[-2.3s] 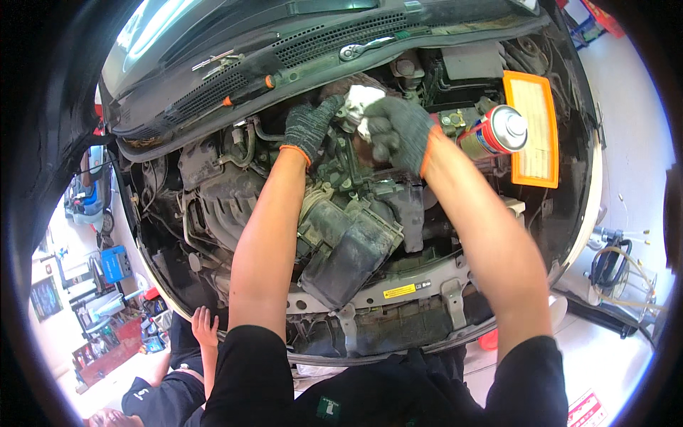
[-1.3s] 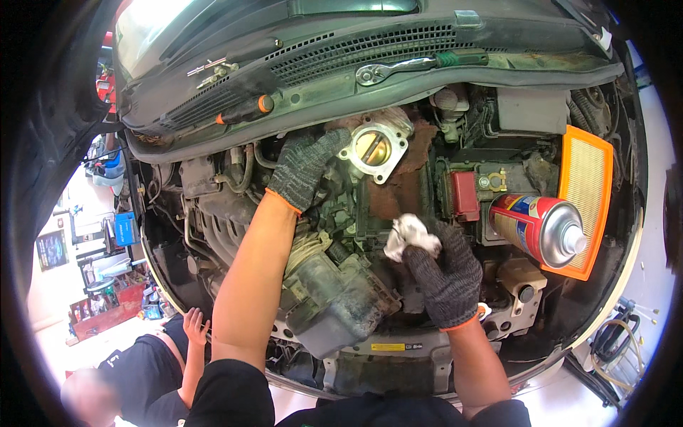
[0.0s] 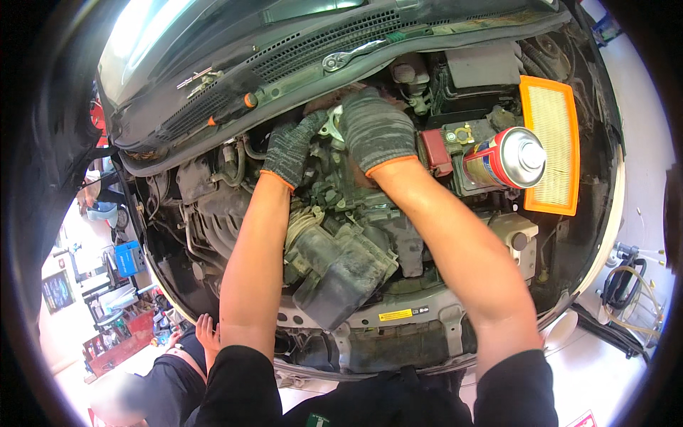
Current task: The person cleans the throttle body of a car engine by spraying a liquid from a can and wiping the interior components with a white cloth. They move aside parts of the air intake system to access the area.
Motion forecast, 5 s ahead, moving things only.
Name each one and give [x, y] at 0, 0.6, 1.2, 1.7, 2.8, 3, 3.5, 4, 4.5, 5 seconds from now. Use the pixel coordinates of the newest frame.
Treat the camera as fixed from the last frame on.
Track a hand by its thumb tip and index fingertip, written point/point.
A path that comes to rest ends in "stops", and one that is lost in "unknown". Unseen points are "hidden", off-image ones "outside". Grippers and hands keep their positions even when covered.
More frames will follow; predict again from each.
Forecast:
white cloth: [337, 117] [343, 115] hidden hidden [398, 238] [520, 237] [521, 200] [520, 165] stops
red spray can: [505, 159] [505, 159] [505, 159] [505, 159] [505, 159] [505, 159] [505, 159] [431, 201] [388, 178] [386, 170]
metal throttle body: [335, 126] [341, 126] [346, 126] [338, 126] [349, 124] [343, 123] [343, 124] [342, 126] [347, 118] [343, 119]
left hand: [324, 116]/[316, 91] [321, 119]/[315, 101] [324, 118]/[316, 101] [326, 119]/[322, 101] [322, 117]/[323, 111] [308, 137]/[314, 115] [311, 131]/[312, 113] [312, 115]/[314, 103] [319, 116]/[324, 109] [316, 119]/[321, 107]
right hand: [352, 114]/[354, 111] [351, 118]/[364, 112] [361, 108]/[368, 105] [351, 120]/[357, 117] [405, 236]/[413, 219] [527, 238]/[537, 223] [531, 207]/[586, 177] [424, 198]/[436, 143] [362, 168]/[357, 115] [358, 160]/[358, 115]

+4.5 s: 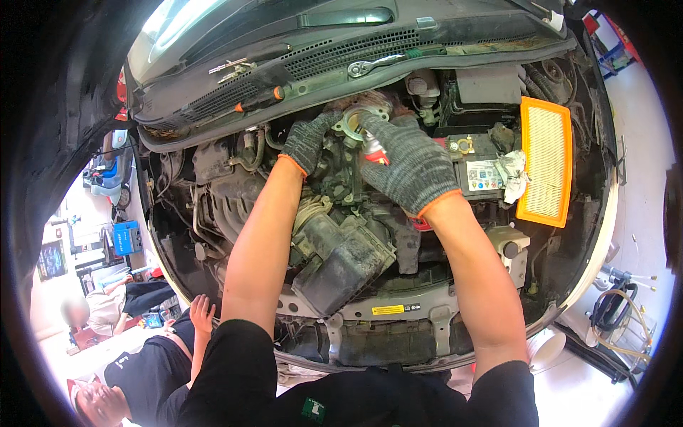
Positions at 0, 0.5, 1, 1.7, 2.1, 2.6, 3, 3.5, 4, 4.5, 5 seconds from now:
white cloth: [513, 175] [513, 175] [513, 175] [513, 175] [513, 175] [522, 186] [529, 196] [538, 209] [386, 128] [390, 108] [404, 126]
red spray can: [393, 176] [391, 170] [394, 172] [402, 165] [421, 173] [522, 152] [508, 174] [497, 163] stops
metal throttle body: [360, 122] [356, 122] [357, 125] [349, 120] [355, 120] [351, 119] [353, 120] [359, 118] [361, 120] [377, 122] [375, 124]
left hand: [335, 117]/[340, 111] [331, 119]/[337, 109] [332, 116]/[338, 111] [327, 114]/[332, 106] [328, 112]/[330, 104] [322, 111]/[328, 107] [327, 114]/[332, 111] [326, 130]/[333, 114] [333, 116]/[336, 110] [358, 106]/[348, 101] [364, 107]/[347, 98]
right hand: [370, 165]/[370, 117] [367, 157]/[371, 118] [373, 154]/[377, 114] [375, 153]/[379, 112] [391, 151]/[407, 101] [485, 151]/[547, 105] [486, 179]/[535, 143] [542, 218]/[544, 206] [392, 124]/[405, 102] [386, 102]/[408, 98] [388, 119]/[406, 108]

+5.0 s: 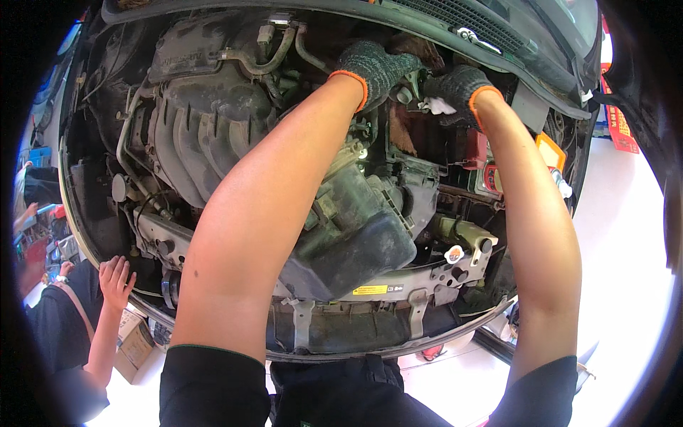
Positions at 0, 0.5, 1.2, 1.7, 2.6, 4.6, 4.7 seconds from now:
left hand: [417, 67]/[389, 48] [424, 69]/[393, 50] [421, 66]/[392, 54] [421, 62]/[393, 32] [417, 65]/[388, 64] [416, 74]/[383, 63] [416, 71]/[384, 60]
right hand: [428, 90]/[441, 88] [430, 82]/[443, 81] [428, 76]/[441, 66] [420, 71]/[439, 52] [433, 103]/[424, 83] [434, 96]/[432, 78] [434, 97]/[430, 80]

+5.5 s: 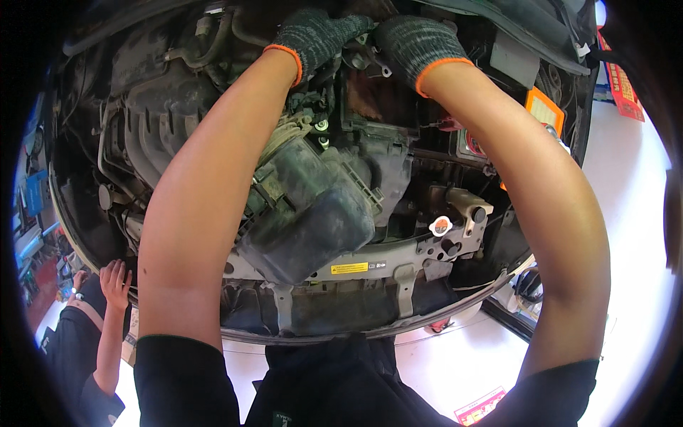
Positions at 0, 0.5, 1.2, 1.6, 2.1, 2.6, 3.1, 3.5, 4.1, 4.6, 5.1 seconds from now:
white cloth: hidden hidden [378, 35] [382, 33] [455, 208] [559, 191] [542, 185] [511, 244] [465, 252] stops
orange-framed air filter: [544, 114] [544, 114] [544, 114] [544, 114] [544, 114] [544, 114] [544, 114] [544, 114] [564, 168] [597, 186] [77, 199]
metal throttle body: [368, 56] [367, 57] [364, 45] [361, 43] [360, 45] [345, 38] [336, 37] [328, 29] [341, 39] [380, 47] [387, 48]
left hand: [368, 23]/[338, 19] [364, 21]/[339, 13] [360, 23]/[344, 34] [356, 20]/[345, 32] [308, 37]/[331, 25] [316, 22]/[323, 19] [304, 27]/[311, 16] [285, 26]/[305, 11] [315, 24]/[317, 19] [359, 26]/[338, 20] [361, 24]/[345, 20]
right hand: [392, 49]/[394, 43] [386, 54]/[393, 45] [381, 41]/[392, 37] [374, 34]/[379, 33] [458, 203]/[464, 184] [536, 209]/[568, 200] [546, 196]/[554, 192] [511, 264]/[512, 258] [532, 206]/[532, 200] [580, 265]/[578, 240] [147, 171]/[177, 133]

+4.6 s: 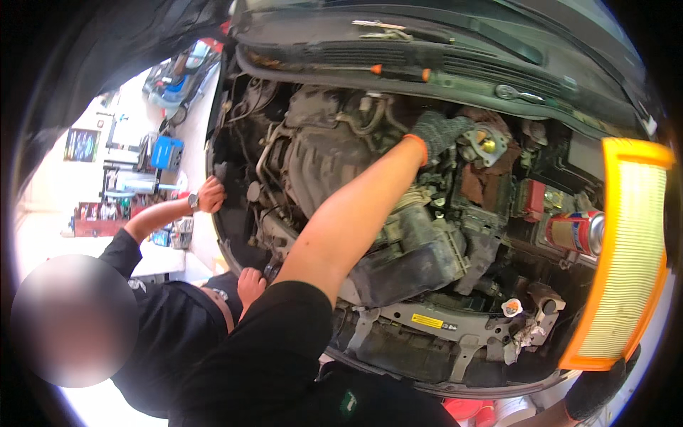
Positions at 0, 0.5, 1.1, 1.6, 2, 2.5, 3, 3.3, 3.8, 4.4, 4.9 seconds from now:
red spray can: [575, 232] [575, 232] [575, 232] [575, 232] [575, 232] [597, 272] [504, 201] [498, 194] [485, 168] [619, 244] [611, 245]
orange-framed air filter: [624, 254] [270, 181] [242, 190] [219, 190] [195, 190] [155, 190] hidden hidden hidden hidden hidden
metal throttle body: [487, 144] [492, 145] [489, 144] [501, 148] [469, 134] [472, 136] [475, 142] [474, 141] [442, 130] [455, 127] [455, 127]
left hand: [470, 126]/[458, 117] [472, 124]/[463, 118] [475, 123]/[466, 109] [470, 128]/[463, 116] [447, 126]/[456, 118] [452, 121]/[454, 116] [451, 129]/[461, 123] [449, 129]/[457, 122] [437, 113]/[442, 114] [435, 112]/[438, 115] [437, 112]/[438, 110]
right hand: [621, 355]/[628, 331] [333, 187]/[349, 177] [274, 187]/[294, 187] [213, 184]/[221, 126] [570, 306]/[598, 296] [590, 278]/[608, 243] [491, 181]/[505, 140] [486, 179]/[497, 135] [487, 183]/[502, 148] [611, 234]/[644, 240] [610, 254]/[641, 255]

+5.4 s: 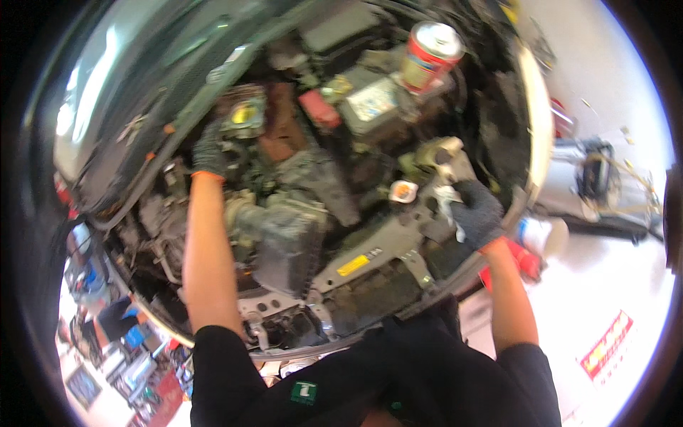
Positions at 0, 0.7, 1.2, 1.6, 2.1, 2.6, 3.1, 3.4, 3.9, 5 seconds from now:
white cloth: [451, 207] [242, 111] [251, 113] [252, 107] [253, 106] [258, 112] [250, 114] [255, 119] [254, 109] [259, 107]
metal throttle body: [244, 115] [248, 120] [252, 119] [251, 116] [256, 115] [260, 117] [253, 121] [251, 122] [262, 118] [265, 118]
left hand: [222, 125]/[223, 116] [234, 128]/[236, 116] [234, 120]/[237, 113] [232, 118]/[235, 115] [242, 129]/[237, 117] [239, 114]/[243, 110] [234, 126]/[235, 117] [233, 122]/[239, 115] [240, 129]/[242, 112] [242, 110]/[245, 114]
right hand: [453, 202]/[457, 192] [243, 111]/[243, 104] [258, 116]/[258, 113] [264, 118]/[267, 114] [262, 117]/[259, 110] [272, 116]/[268, 111] [270, 118]/[273, 112] [259, 128]/[270, 129] [253, 118]/[267, 113] [244, 96]/[240, 89]

